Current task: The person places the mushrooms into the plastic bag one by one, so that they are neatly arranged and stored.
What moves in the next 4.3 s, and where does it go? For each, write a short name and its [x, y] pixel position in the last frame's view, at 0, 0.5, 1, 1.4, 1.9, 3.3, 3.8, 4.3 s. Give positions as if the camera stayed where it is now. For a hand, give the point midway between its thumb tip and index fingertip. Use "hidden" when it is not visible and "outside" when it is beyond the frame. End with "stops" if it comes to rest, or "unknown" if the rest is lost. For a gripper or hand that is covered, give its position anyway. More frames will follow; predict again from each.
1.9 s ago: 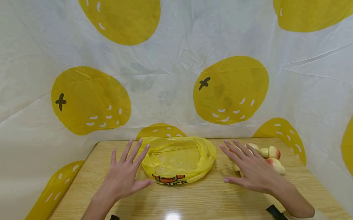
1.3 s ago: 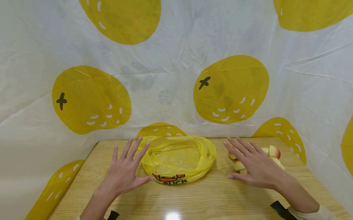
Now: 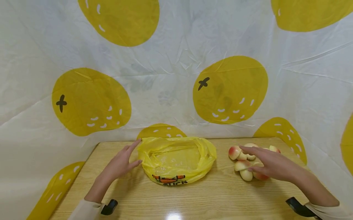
red-capped cream toy mushroom: [243, 169] [243, 169] [243, 169] [242, 170] [240, 171] [236, 173] stops
right hand: [248, 160] [253, 165] [252, 167] [248, 168] [243, 170] [238, 171] stops

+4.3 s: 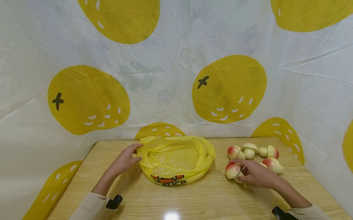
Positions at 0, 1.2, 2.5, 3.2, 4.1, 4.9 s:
red-capped cream toy mushroom: [234, 172] [229, 156] [208, 143] [194, 139] [178, 141] [167, 145]
right hand: [236, 172] [231, 156] [212, 143] [197, 138] [181, 139] [170, 144]

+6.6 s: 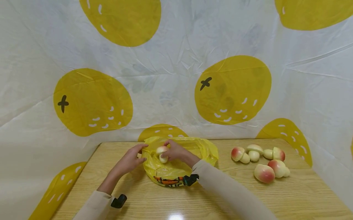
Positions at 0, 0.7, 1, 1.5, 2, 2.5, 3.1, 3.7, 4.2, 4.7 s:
right hand: [165, 153] [166, 153] [167, 153] [168, 154] [167, 153] [168, 153] [170, 152] [174, 151] [180, 148] [188, 150]

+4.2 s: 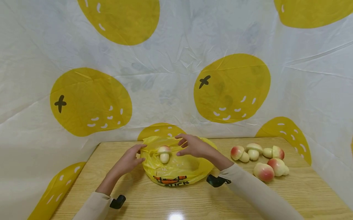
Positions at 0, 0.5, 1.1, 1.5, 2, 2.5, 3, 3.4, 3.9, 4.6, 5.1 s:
right hand: [179, 147] [187, 149] [199, 149] [208, 148] [219, 147] [227, 146] [234, 145] [239, 147] [242, 149] [242, 152] [242, 153]

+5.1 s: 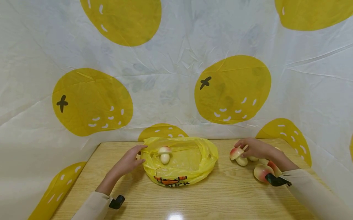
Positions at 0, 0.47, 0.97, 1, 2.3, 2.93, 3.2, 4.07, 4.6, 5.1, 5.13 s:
red-capped cream toy mushroom: [238, 156] [237, 156] [235, 156] [235, 156] [234, 156] [233, 155] [233, 153] [230, 148] [227, 144] [222, 141] [222, 141]
right hand: [242, 154] [241, 154] [237, 154] [237, 155] [236, 156] [234, 156] [234, 153] [231, 147] [229, 143] [225, 141] [225, 141]

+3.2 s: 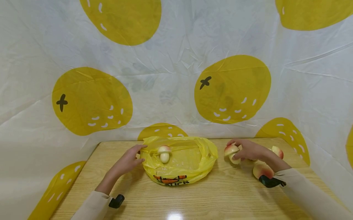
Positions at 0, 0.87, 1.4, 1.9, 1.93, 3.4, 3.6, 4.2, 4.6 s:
red-capped cream toy mushroom: [233, 153] [230, 148] [227, 145] [222, 142] [222, 142] [201, 136] [198, 135] [192, 136] [187, 139]
right hand: [233, 153] [231, 147] [229, 143] [225, 140] [225, 140] [203, 134] [201, 135] [195, 135] [190, 139]

